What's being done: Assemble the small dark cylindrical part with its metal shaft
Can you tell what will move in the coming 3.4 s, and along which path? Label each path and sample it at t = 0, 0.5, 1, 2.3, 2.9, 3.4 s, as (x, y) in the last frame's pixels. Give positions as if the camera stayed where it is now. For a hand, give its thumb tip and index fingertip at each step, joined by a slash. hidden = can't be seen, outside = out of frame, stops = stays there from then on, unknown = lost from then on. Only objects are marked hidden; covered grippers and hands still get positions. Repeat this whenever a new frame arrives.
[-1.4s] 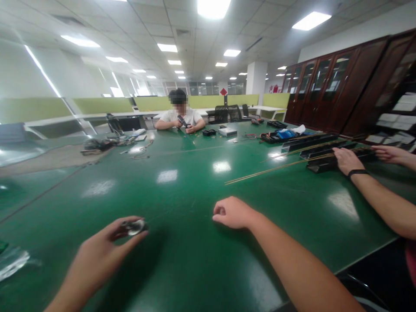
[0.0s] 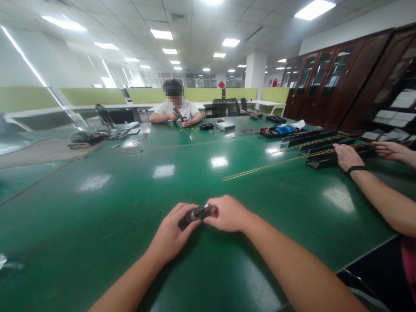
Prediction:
right hand: (206, 222)/(209, 217) (204, 223)/(203, 212) (204, 217)/(202, 211) (206, 215)/(205, 212) (207, 213)/(206, 212) (203, 219)/(204, 216)

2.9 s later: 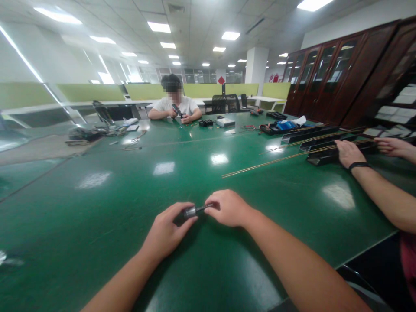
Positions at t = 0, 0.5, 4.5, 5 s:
right hand: (206, 210)/(205, 209) (202, 216)/(203, 213) (194, 224)/(199, 222) (193, 226)/(199, 223)

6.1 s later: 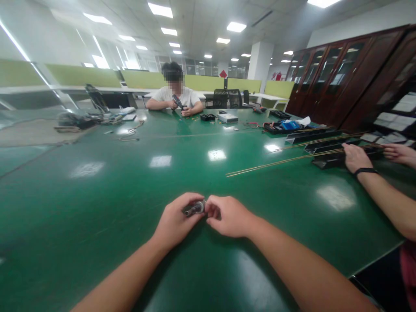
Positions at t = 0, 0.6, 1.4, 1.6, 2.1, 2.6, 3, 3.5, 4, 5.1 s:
right hand: (211, 221)/(208, 216) (211, 221)/(206, 214) (210, 221)/(206, 216) (211, 220)/(206, 215) (215, 209)/(208, 200) (210, 211)/(207, 207) (211, 210)/(208, 206) (214, 207)/(212, 204) stops

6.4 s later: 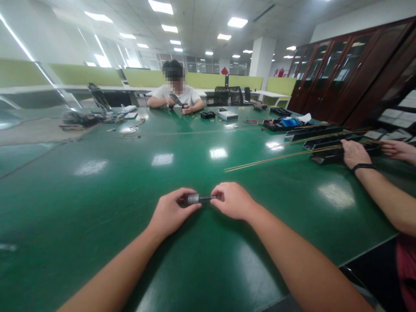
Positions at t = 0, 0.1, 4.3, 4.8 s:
right hand: (212, 201)/(212, 199) (212, 199)/(213, 197) (208, 214)/(209, 207) (208, 214)/(209, 207)

